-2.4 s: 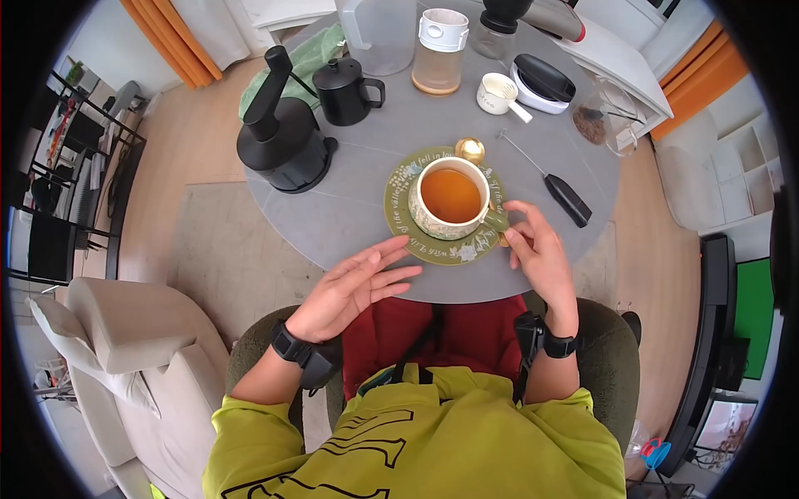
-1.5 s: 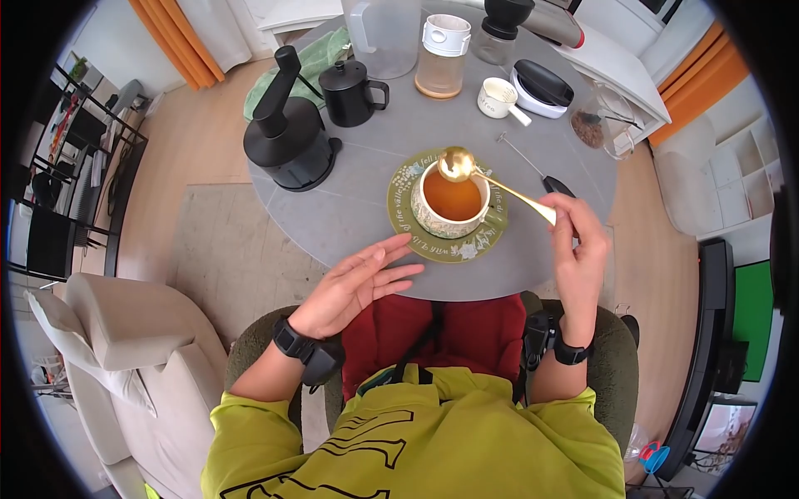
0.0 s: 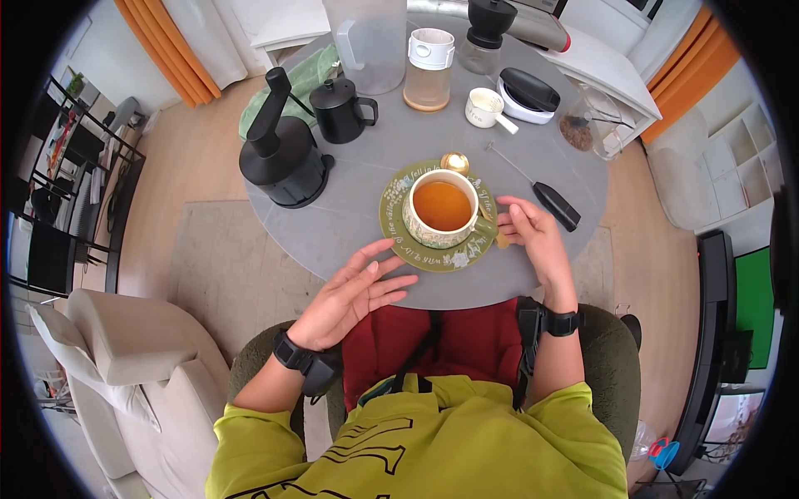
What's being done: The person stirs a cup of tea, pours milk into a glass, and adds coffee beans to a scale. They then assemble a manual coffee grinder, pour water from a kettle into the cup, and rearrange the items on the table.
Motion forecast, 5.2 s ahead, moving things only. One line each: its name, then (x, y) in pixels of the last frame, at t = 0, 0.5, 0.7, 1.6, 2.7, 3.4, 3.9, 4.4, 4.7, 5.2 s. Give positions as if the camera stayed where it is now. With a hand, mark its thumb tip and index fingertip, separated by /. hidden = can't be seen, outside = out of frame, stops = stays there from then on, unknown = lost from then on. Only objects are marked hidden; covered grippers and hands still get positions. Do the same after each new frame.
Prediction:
gold spoon: (478, 200) (471, 196) (462, 187) (441, 169) stops
floral teacup: (441, 210) (431, 199) (420, 188) (400, 169) stops
green patterned saucer: (438, 218) (427, 209) (417, 198) (400, 180) stops
small white milk cup with handle: (484, 107) (484, 107) (484, 107) (484, 107) (503, 61) (445, 12) (440, 13) (501, 37) (489, 92) (478, 103)
left hand: (373, 262)/(396, 244) (351, 251)/(380, 233) (339, 243)/(373, 222) (355, 250)/(387, 240) (346, 255)/(347, 282) (315, 239)/(321, 263) (317, 237)/(321, 259) (321, 239)/(324, 260) stops
right hand: (513, 206)/(498, 203) (486, 204)/(480, 204) (474, 195)/(471, 195) (493, 143)/(489, 151) (522, 73)/(519, 89) (460, 30)/(474, 32) (458, 36)/(473, 32) (517, 50)/(511, 66) (505, 102)/(499, 118) (493, 116)/(487, 131)

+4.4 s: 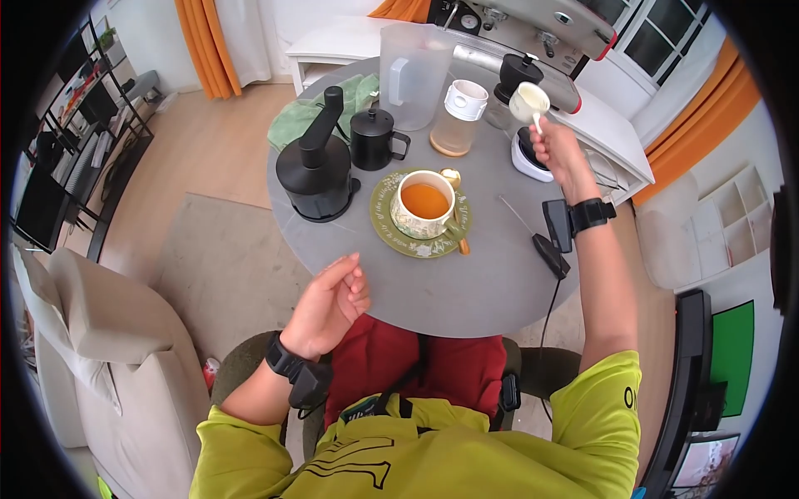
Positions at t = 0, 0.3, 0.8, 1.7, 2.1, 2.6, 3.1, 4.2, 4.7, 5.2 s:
small white milk cup with handle: (529, 102) (509, 148) (496, 157) (490, 158) stops
white filter dripper: (466, 100) (466, 100) (466, 100) (464, 100) (464, 99) (486, 87) (510, 141) (484, 137) stops
clear ribbed glass: (453, 132) (453, 132) (453, 132) (453, 132) (453, 132) (453, 132) (453, 132) (453, 128) (459, 114) (458, 118)
right hand: (541, 116)/(533, 129) (521, 160)/(513, 173) (507, 170)/(500, 182) (455, 107)/(478, 72) (457, 106)/(477, 72) (480, 89)/(504, 58) (501, 144)/(521, 113) (454, 133)/(458, 88) (455, 120)/(467, 75) (452, 114)/(468, 73)

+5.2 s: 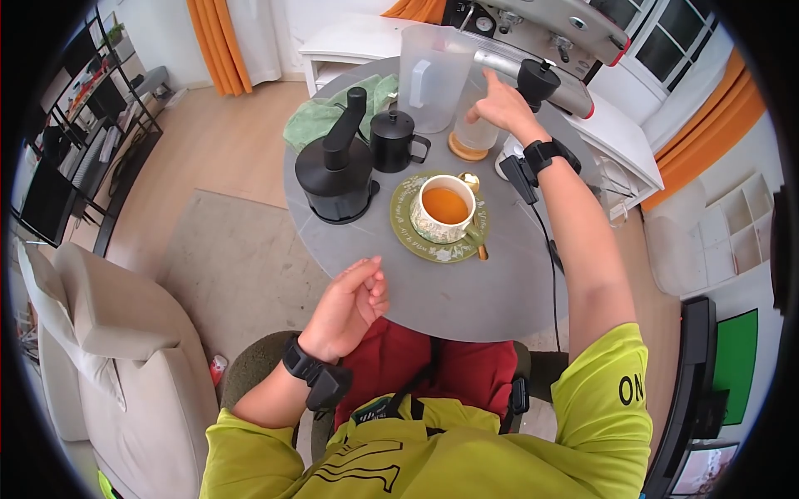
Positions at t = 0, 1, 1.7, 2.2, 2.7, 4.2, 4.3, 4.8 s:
white filter dripper: (513, 147) (513, 147) (513, 147) (513, 147) (513, 147) (524, 117) (513, 102) (487, 105)
right hand: (473, 118)/(488, 77) (474, 122)/(494, 80) (471, 121)/(491, 81) (474, 125)/(491, 88) (471, 128)/(488, 90) (515, 117)/(537, 92) (505, 104)/(529, 80) (478, 108)/(503, 79)

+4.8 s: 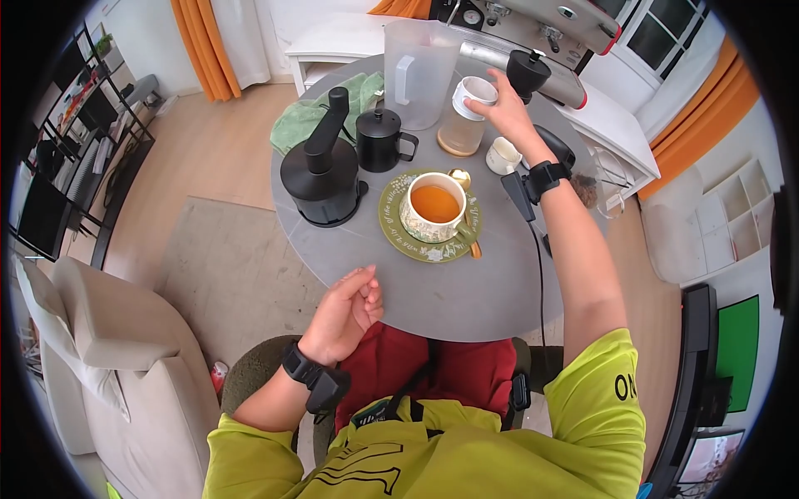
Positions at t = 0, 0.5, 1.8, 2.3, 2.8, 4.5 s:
left hand: (369, 268)/(368, 285) (370, 269)/(369, 286) (340, 252)/(342, 270) (342, 252)/(344, 268) (355, 259)/(337, 287) (362, 262)/(349, 289)
right hand: (465, 102)/(491, 71) (488, 100)/(513, 75) (476, 100)/(497, 72) (501, 120)/(519, 98) (519, 129)/(532, 109) (512, 161)/(512, 179)

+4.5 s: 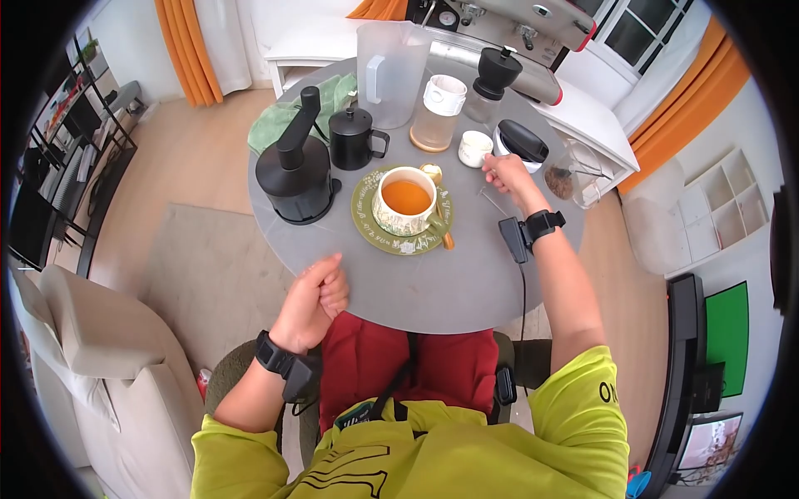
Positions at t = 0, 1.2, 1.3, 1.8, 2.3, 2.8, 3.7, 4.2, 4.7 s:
small white milk cup with handle: (476, 148) (481, 69) (480, 69) (478, 51) (470, 56) (498, 70) (477, 147) stops
right hand: (484, 155)/(485, 172) (487, 88)/(487, 99) (487, 87)/(488, 97) (489, 73)/(494, 76) (484, 80)/(490, 82) (507, 89)/(498, 96) (487, 158)/(479, 168) (480, 160)/(484, 172) (453, 101)/(477, 76)

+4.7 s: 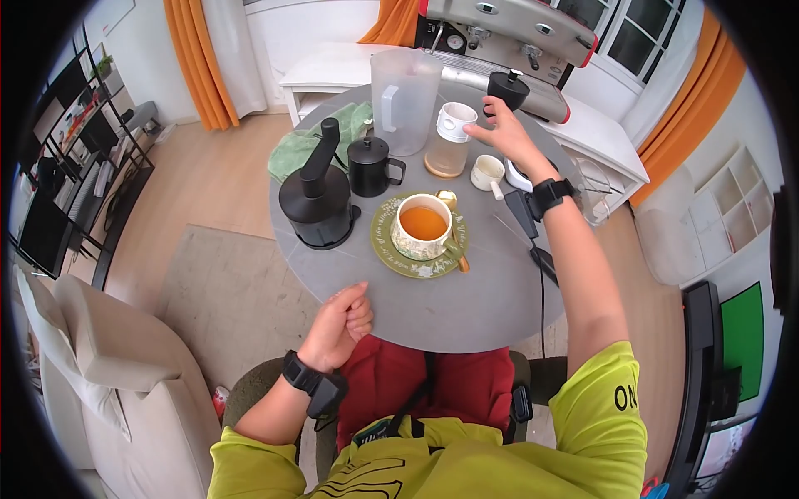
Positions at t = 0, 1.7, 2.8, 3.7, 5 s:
white filter dripper: (456, 122) (499, 126) (493, 153) stops
right hand: (464, 128)/(486, 102) (489, 123)/(516, 100) (480, 154)/(507, 119) (441, 155)/(458, 111) (438, 135)/(465, 93)

